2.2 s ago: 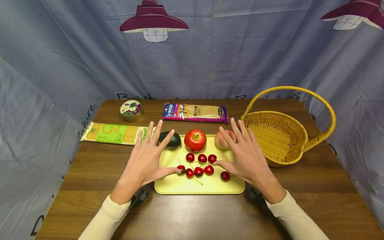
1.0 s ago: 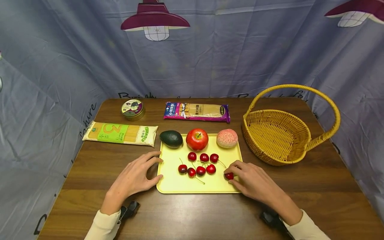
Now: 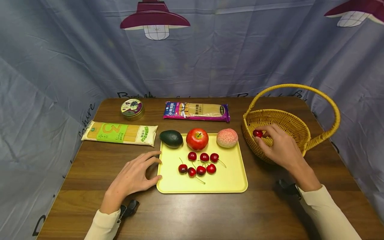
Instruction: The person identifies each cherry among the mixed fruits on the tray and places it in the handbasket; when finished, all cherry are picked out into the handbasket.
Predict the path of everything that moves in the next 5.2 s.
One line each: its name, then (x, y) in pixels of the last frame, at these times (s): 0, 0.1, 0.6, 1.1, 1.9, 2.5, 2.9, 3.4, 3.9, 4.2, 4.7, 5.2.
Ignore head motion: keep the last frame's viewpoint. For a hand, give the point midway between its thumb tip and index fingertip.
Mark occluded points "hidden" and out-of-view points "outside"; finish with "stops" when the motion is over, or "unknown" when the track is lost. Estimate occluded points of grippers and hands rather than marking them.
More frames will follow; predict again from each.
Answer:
red cherry: (214, 157) (214, 157) (214, 157) (214, 157) (214, 157) (214, 157) (214, 157) (214, 157) (214, 158) (214, 157) (218, 157) (229, 147)
right hand: (262, 136) (263, 135) (261, 134) (259, 131) (259, 131) (260, 128) (248, 139) (230, 155) (220, 160) (218, 161) (221, 161) (233, 152)

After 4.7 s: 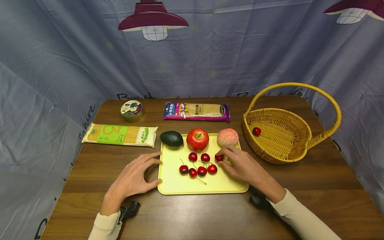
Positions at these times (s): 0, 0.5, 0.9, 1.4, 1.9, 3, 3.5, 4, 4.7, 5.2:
red cherry: (219, 157) (230, 147) (244, 136) (254, 131) (263, 128) stops
right hand: (222, 161) (234, 152) (248, 140) (260, 132) (268, 129) (268, 127) (269, 127) (268, 125) (254, 131) (233, 151)

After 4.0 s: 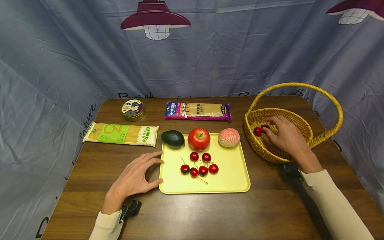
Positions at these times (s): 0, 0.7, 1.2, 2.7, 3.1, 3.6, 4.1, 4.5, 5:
bright red cherry: (214, 169) (214, 169) (214, 169) (221, 159) (232, 148) (250, 135) (263, 131) (266, 131) (267, 132)
right hand: (269, 125) (255, 130) (235, 151) (225, 164) (237, 152) (255, 139) (267, 132) (271, 133) (272, 133)

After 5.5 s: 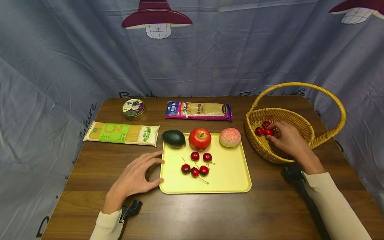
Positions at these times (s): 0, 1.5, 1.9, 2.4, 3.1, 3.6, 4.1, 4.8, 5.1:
dark red cherry: (203, 171) (203, 171) (203, 171) (203, 171) (204, 170) (209, 166) (231, 149) (257, 133) (268, 132)
right hand: (273, 134) (244, 143) (228, 153) (212, 165) (207, 174) (212, 171) (234, 155) (260, 137) (270, 133)

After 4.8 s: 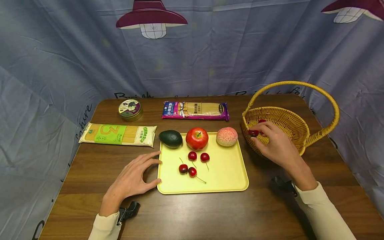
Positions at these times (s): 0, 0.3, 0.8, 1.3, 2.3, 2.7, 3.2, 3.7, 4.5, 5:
dark red cherry: (253, 132) (264, 130) (265, 131) stops
right hand: (257, 136) (266, 132) (270, 133) (270, 134) (270, 133) (262, 129) (242, 137) (221, 150) (209, 162) (211, 164)

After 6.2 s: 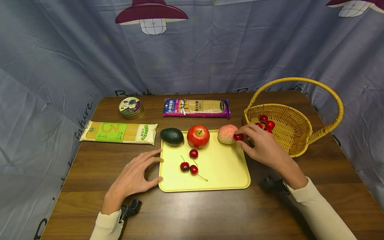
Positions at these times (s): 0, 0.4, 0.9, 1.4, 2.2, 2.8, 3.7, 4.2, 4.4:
red cherry: (238, 136) (254, 129) (266, 128) (273, 129) (272, 131) (274, 130) stops
right hand: (242, 139) (257, 131) (269, 129) (278, 128) (277, 131) (273, 129) (245, 132) (225, 145) (218, 149)

